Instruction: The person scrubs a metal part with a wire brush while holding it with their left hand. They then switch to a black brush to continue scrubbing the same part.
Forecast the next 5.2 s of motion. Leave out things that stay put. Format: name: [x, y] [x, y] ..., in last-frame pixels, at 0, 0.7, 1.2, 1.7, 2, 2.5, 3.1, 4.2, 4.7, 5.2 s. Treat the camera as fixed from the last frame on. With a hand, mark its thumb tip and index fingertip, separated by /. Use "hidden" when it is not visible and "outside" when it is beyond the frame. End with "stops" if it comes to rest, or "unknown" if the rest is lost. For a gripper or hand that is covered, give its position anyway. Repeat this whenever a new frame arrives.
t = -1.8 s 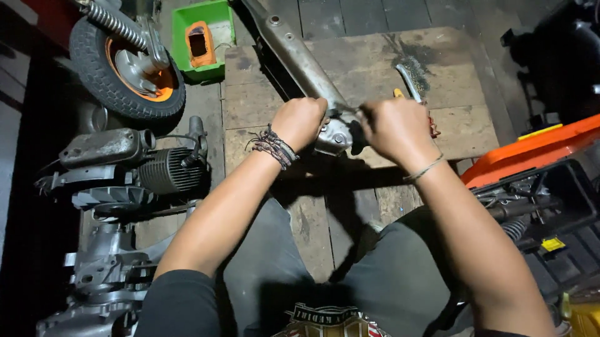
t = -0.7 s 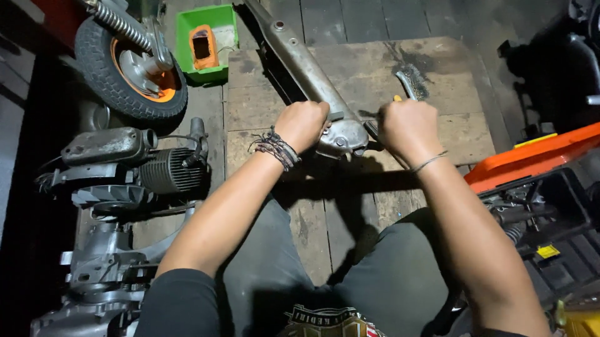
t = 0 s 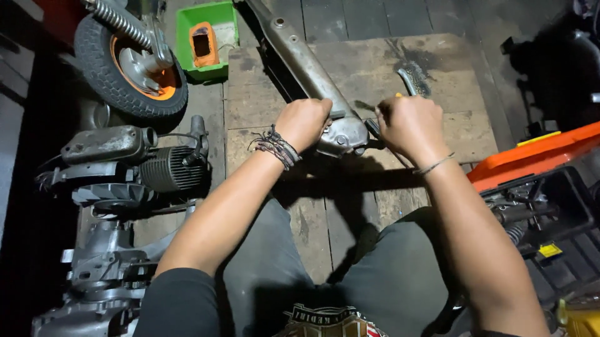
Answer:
small wire brush: [367, 107] [360, 108] [376, 116] [353, 117] [357, 113] [372, 115] [362, 120] [364, 108] [369, 118] [362, 109]
right hand: [381, 119]/[386, 117] [376, 117]/[375, 114] [391, 121]/[394, 120] [365, 125]/[367, 121] [371, 121]/[371, 115] [387, 125]/[387, 121] [376, 125]/[379, 120] [381, 120]/[382, 114] [380, 127]/[383, 127] [377, 121]/[380, 119]

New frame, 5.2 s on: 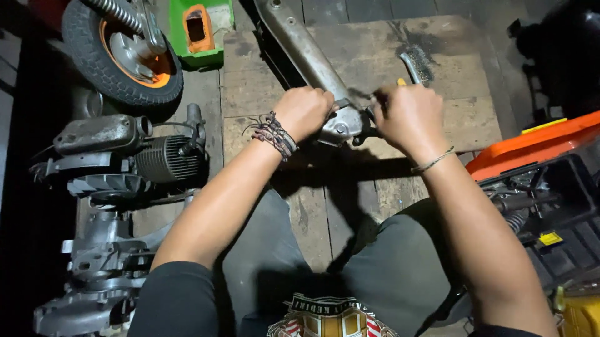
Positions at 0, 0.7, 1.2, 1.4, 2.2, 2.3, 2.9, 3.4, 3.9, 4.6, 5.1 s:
small wire brush: [362, 95] [353, 106] [364, 94] [369, 103] [360, 87] [358, 87] [369, 84] [357, 96] [358, 94] [353, 100] [361, 92]
right hand: [378, 108]/[381, 105] [369, 118]/[372, 118] [380, 107]/[383, 104] [387, 108]/[390, 113] [376, 97]/[382, 96] [374, 94]/[375, 90] [383, 99]/[383, 92] [371, 103]/[372, 103] [372, 106]/[370, 98] [371, 108]/[369, 103] [377, 103]/[378, 98]

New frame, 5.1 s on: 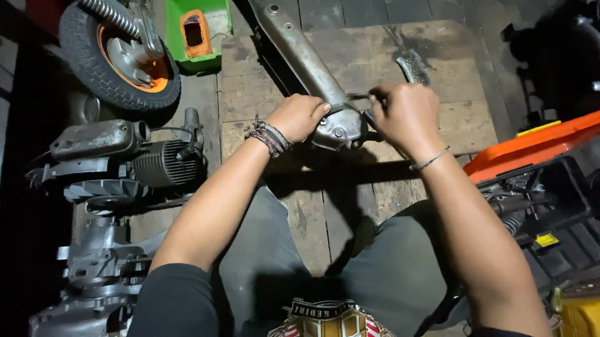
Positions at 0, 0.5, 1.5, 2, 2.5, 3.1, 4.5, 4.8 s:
small wire brush: [359, 96] [365, 103] [370, 96] [350, 105] [355, 97] [358, 96] [362, 103] [397, 104]
left hand: [327, 106]/[319, 118] [327, 107]/[318, 119] [327, 108]/[315, 119] [328, 108]/[316, 118] [328, 109]/[317, 119] [328, 111]/[317, 115] [327, 113]/[317, 111] [331, 98]/[324, 101]
right hand: [374, 107]/[375, 102] [377, 113]/[379, 106] [386, 109]/[388, 105] [369, 117]/[371, 112] [371, 112]/[372, 104] [375, 108]/[376, 103] [379, 117]/[379, 108] [406, 90]/[406, 85]

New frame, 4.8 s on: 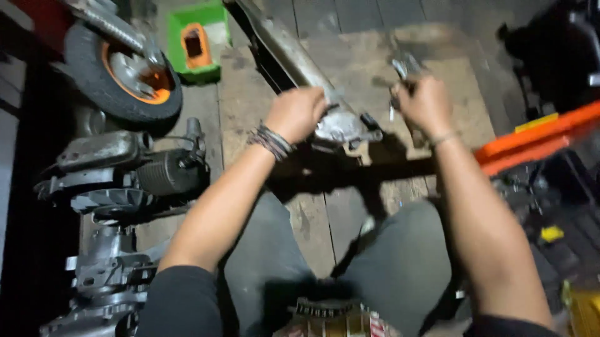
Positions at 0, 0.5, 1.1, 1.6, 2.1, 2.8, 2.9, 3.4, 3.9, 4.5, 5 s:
small metal sleeve: [331, 107] [316, 81] [340, 75] [339, 77] [321, 69] [303, 61] [299, 61] [292, 47] [283, 46] [353, 89] [340, 91]
small wire brush: [393, 105] [384, 116] stops
black long-handled brush: hidden hidden hidden hidden hidden [329, 45] [318, 52] [320, 55] [328, 60] [373, 44] [340, 77]
left hand: [327, 102]/[320, 105] [308, 83]/[307, 90] [331, 78]/[329, 83] [331, 78]/[329, 85] [317, 77]/[318, 83] [287, 67]/[294, 81] [288, 67]/[291, 77] [284, 50]/[295, 58] [270, 48]/[288, 63] [355, 88]/[361, 99] [343, 94]/[348, 111]
right hand: [400, 90]/[400, 86] [402, 124]/[408, 127] [419, 125]/[425, 124] [420, 133]/[424, 129] [422, 117]/[427, 111] [355, 87]/[354, 88] [343, 95]/[346, 96] [342, 97]/[346, 92] [350, 101]/[354, 91] [357, 80]/[360, 87] [354, 100]/[365, 105]

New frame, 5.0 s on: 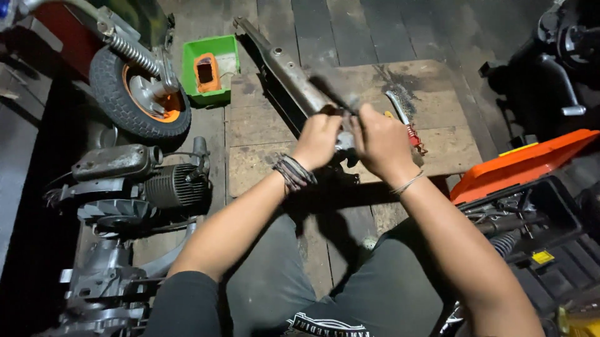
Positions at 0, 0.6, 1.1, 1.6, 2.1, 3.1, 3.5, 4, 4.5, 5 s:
small metal sleeve: [339, 112] [301, 78] [294, 76] [297, 76] [319, 85] [345, 97] [355, 118] [324, 104] [328, 100] [323, 100]
black long-handled brush: [339, 101] [350, 104] [347, 105] [351, 105] [350, 101] [406, 71] [369, 87] [353, 102] [370, 91] [355, 102]
left hand: [342, 115]/[347, 131] [294, 87]/[303, 98] [287, 83]/[298, 96] [289, 84]/[299, 98] [312, 93]/[320, 109] [338, 108]/[336, 121] [355, 128]/[367, 132] [330, 109]/[330, 125] [327, 106]/[327, 121] [324, 104]/[325, 119]
right hand: [352, 121]/[362, 126] [357, 121]/[369, 127] [358, 121]/[371, 125] [360, 120]/[373, 123] [359, 118]/[370, 121] [399, 92]/[388, 97] [359, 111]/[358, 114] [362, 120]/[363, 119] [381, 110]/[379, 110] [364, 122]/[361, 122]

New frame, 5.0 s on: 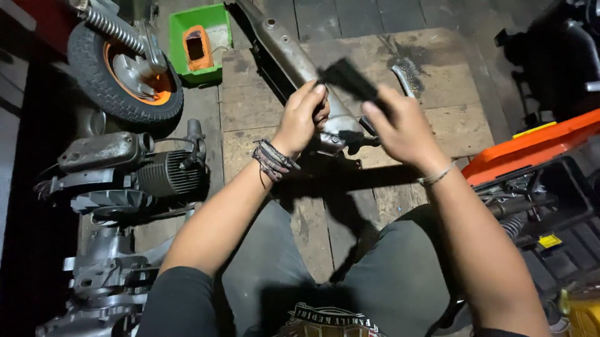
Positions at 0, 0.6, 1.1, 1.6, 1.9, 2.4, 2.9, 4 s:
small metal sleeve: [321, 82] [323, 82] [327, 80] [332, 84] [341, 101] [351, 115] stops
black long-handled brush: [357, 84] [366, 82] [363, 82] [440, 54] [495, 65] [451, 64] [444, 64] [474, 60]
left hand: [322, 87]/[323, 103] [325, 89]/[326, 106] [325, 91]/[333, 86] [328, 88]/[338, 91] [341, 106]/[348, 99] [351, 118]/[359, 112] stops
right hand: [367, 107]/[364, 107] [371, 101]/[372, 103] [373, 99]/[380, 104] [416, 69]/[405, 60] [470, 63]/[466, 59] [411, 74]/[407, 71] [397, 76]/[396, 76] [420, 71]/[415, 72]

